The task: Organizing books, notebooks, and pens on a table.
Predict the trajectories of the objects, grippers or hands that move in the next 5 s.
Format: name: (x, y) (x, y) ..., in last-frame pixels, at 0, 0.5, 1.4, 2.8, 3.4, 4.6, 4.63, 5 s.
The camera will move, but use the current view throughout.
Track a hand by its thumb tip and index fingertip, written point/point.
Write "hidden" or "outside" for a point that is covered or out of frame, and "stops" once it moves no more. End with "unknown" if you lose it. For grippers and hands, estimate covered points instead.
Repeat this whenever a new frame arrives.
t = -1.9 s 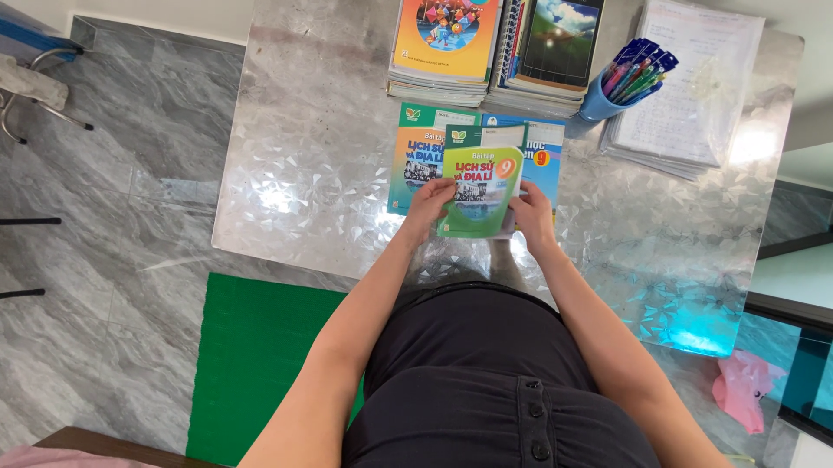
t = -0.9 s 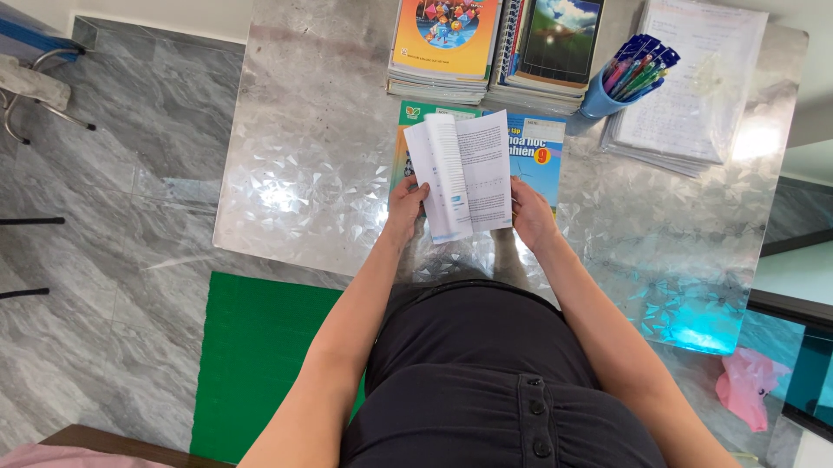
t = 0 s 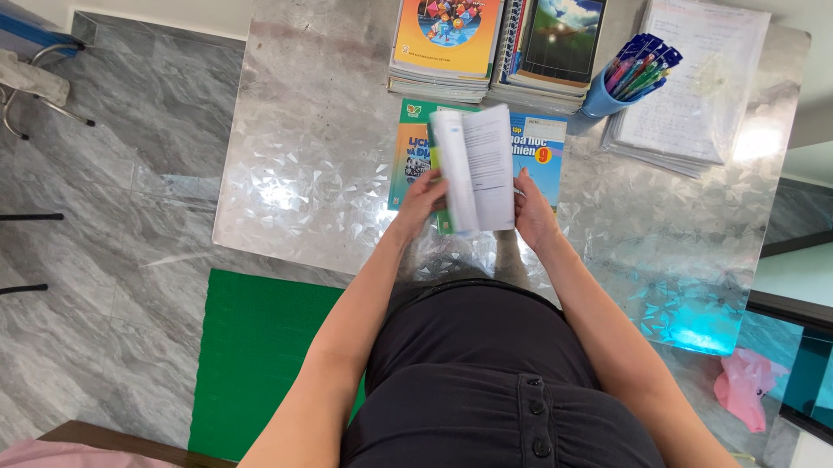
green history and geography workbook: (472, 170) (465, 178) (408, 120) (447, 12) stops
blue science workbook with wind turbines: (535, 164) (535, 164) (535, 164) (535, 164) (514, 167) (459, 170) stops
left hand: (441, 181)/(443, 170) (434, 196)/(420, 178) (377, 166)/(386, 156) (427, 215)/(412, 168) (435, 209)/(422, 173) (423, 173)/(427, 172) (423, 174)/(426, 172) (418, 177)/(422, 176)
right hand: (522, 171)/(503, 176) (494, 203)/(496, 181) (460, 169)/(452, 145) (559, 184)/(568, 179) (534, 185)/(539, 182) (505, 167)/(479, 169) (506, 167)/(482, 167) (516, 168)/(494, 164)

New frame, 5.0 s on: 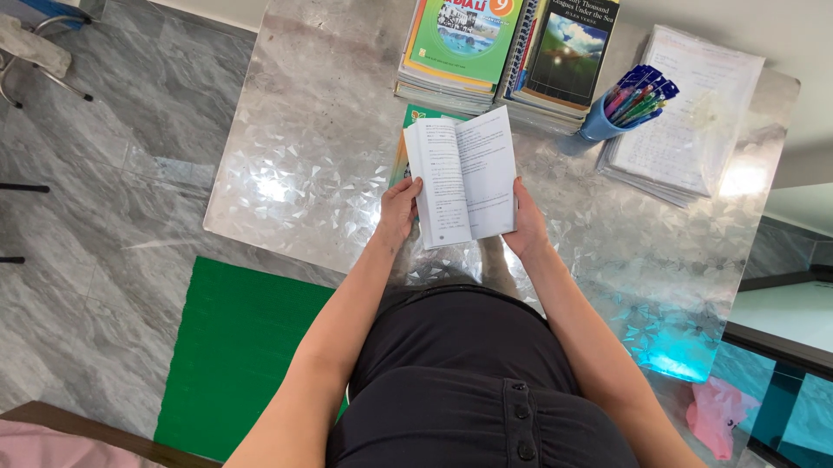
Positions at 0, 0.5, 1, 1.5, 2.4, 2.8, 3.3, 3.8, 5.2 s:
blue science workbook with wind turbines: (463, 178) (464, 177) (465, 176) (463, 177) (454, 176) (435, 174) (431, 171) (508, 164) (520, 169)
left hand: (420, 180)/(424, 180) (418, 180)/(421, 178) (414, 179)/(418, 176) (415, 181)/(419, 179) (416, 172)/(422, 173) (428, 161)/(428, 164) (417, 156)/(424, 158) (466, 149)/(475, 147) (458, 152)/(472, 142)
right hand: (518, 179)/(496, 174) (524, 181)/(499, 178) (525, 182)/(500, 178) (525, 183)/(501, 178) (483, 205)/(480, 171) (434, 222)/(441, 179) (476, 166)/(466, 168) unknown

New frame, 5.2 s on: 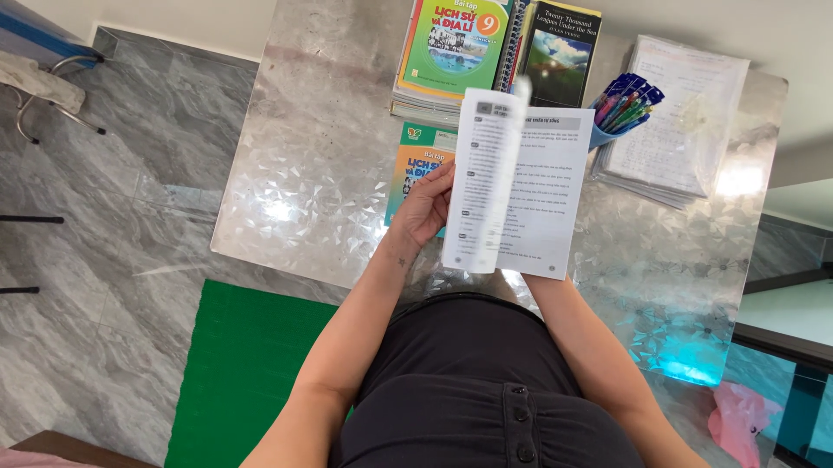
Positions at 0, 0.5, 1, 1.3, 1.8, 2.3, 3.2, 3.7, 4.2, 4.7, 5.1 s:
blue science workbook with wind turbines: (512, 185) (511, 185) (511, 186) (511, 186) (512, 188) (511, 188) (462, 203) (455, 194) (438, 193) (436, 169) (446, 83)
teal and orange history and geography workbook: (423, 170) (423, 170) (423, 170) (423, 170) (423, 170) (423, 170) (423, 170) (401, 161) hidden hidden hidden
left hand: (452, 170)/(466, 159) (451, 172)/(466, 160) (451, 173)/(465, 161) (450, 177)/(465, 162) (451, 179)/(464, 164) (445, 178)/(461, 163) (483, 202)/(477, 185) (408, 191)/(392, 179) (416, 187)/(401, 177) (410, 158)/(399, 145) (417, 65)/(406, 51)

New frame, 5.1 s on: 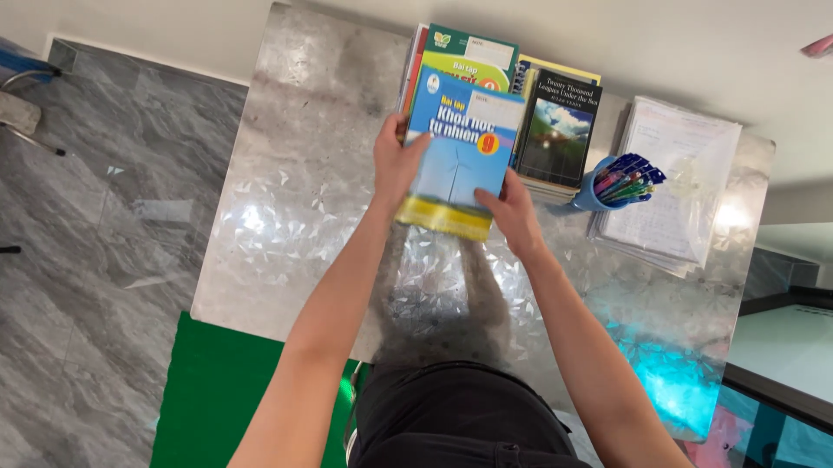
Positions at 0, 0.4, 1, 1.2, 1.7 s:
blue science workbook with wind turbines: (458, 156) (461, 101) (462, 110) stops
left hand: (428, 134)/(416, 118) (423, 87)/(419, 67) (490, 156)/(464, 117) (536, 229)/(512, 184) (558, 261)/(533, 212)
right hand: (477, 193)/(482, 168) (484, 141)/(492, 114) (530, 188)/(564, 154) (553, 227)/(598, 196) (553, 262)/(596, 231)

